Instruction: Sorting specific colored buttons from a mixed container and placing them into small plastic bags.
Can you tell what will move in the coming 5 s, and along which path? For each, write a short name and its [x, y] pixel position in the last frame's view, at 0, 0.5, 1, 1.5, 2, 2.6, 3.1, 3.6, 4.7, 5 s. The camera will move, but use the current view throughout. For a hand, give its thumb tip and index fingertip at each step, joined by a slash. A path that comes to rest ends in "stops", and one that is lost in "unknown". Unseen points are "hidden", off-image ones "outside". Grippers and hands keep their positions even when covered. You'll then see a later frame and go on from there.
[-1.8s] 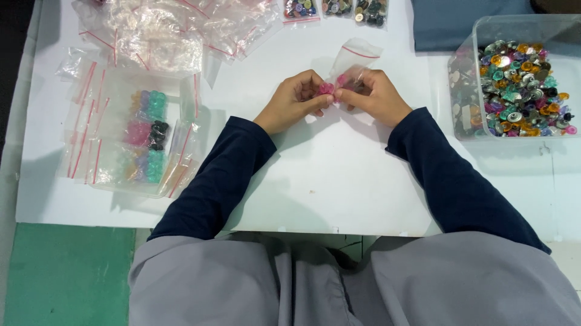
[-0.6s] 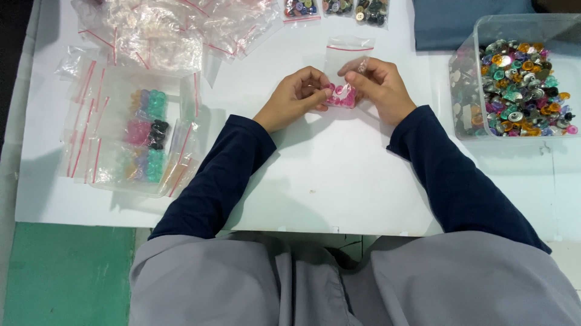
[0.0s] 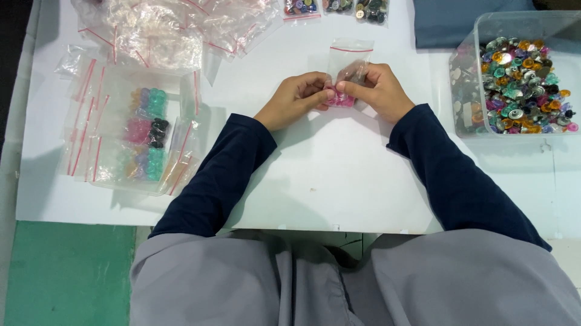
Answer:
small zip bag of pink buttons: [347, 75] [344, 80] [338, 73] [332, 75] [328, 75] [331, 75] [330, 76] [329, 73] [333, 73] [338, 74]
left hand: [332, 94]/[335, 88] [332, 98]/[333, 92] [327, 85]/[325, 90] [338, 103]/[336, 93] [337, 101]/[335, 97] [334, 100]/[336, 93] [336, 101]/[339, 96] [337, 93]/[337, 92] [329, 87]/[332, 88] [331, 91]/[321, 91]
right hand: [339, 85]/[338, 84] [329, 94]/[334, 90] [348, 77]/[343, 73] [342, 84]/[343, 85] [337, 90]/[339, 87] [336, 87]/[336, 76] [338, 89]/[334, 90] [336, 81]/[329, 85] [341, 82]/[339, 81] [336, 91]/[335, 90]

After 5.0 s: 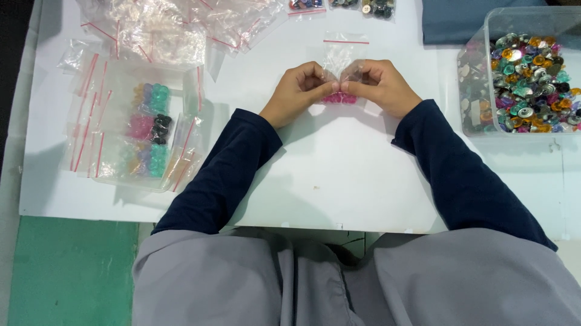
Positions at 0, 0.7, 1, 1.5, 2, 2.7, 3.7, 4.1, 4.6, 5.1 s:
small zip bag of pink buttons: [343, 70] [340, 77] [337, 89] [339, 95] [338, 95] [338, 95] [340, 105] [340, 104] [337, 95] [326, 78]
left hand: [336, 87]/[326, 86] [327, 68]/[327, 77] [331, 77]/[333, 81] [325, 70]/[328, 86] [326, 69]/[331, 83] [327, 69]/[334, 77] [335, 81]/[339, 86] [335, 79]/[337, 84] [328, 68]/[326, 81] [307, 51]/[313, 67]
right hand: [341, 86]/[340, 86] [340, 92]/[341, 91] [351, 65]/[338, 81] [352, 63]/[336, 84] [352, 62]/[336, 83] [349, 63]/[333, 84] [342, 79]/[337, 91] [346, 74]/[337, 90] [350, 62]/[334, 84] [338, 89]/[334, 90]

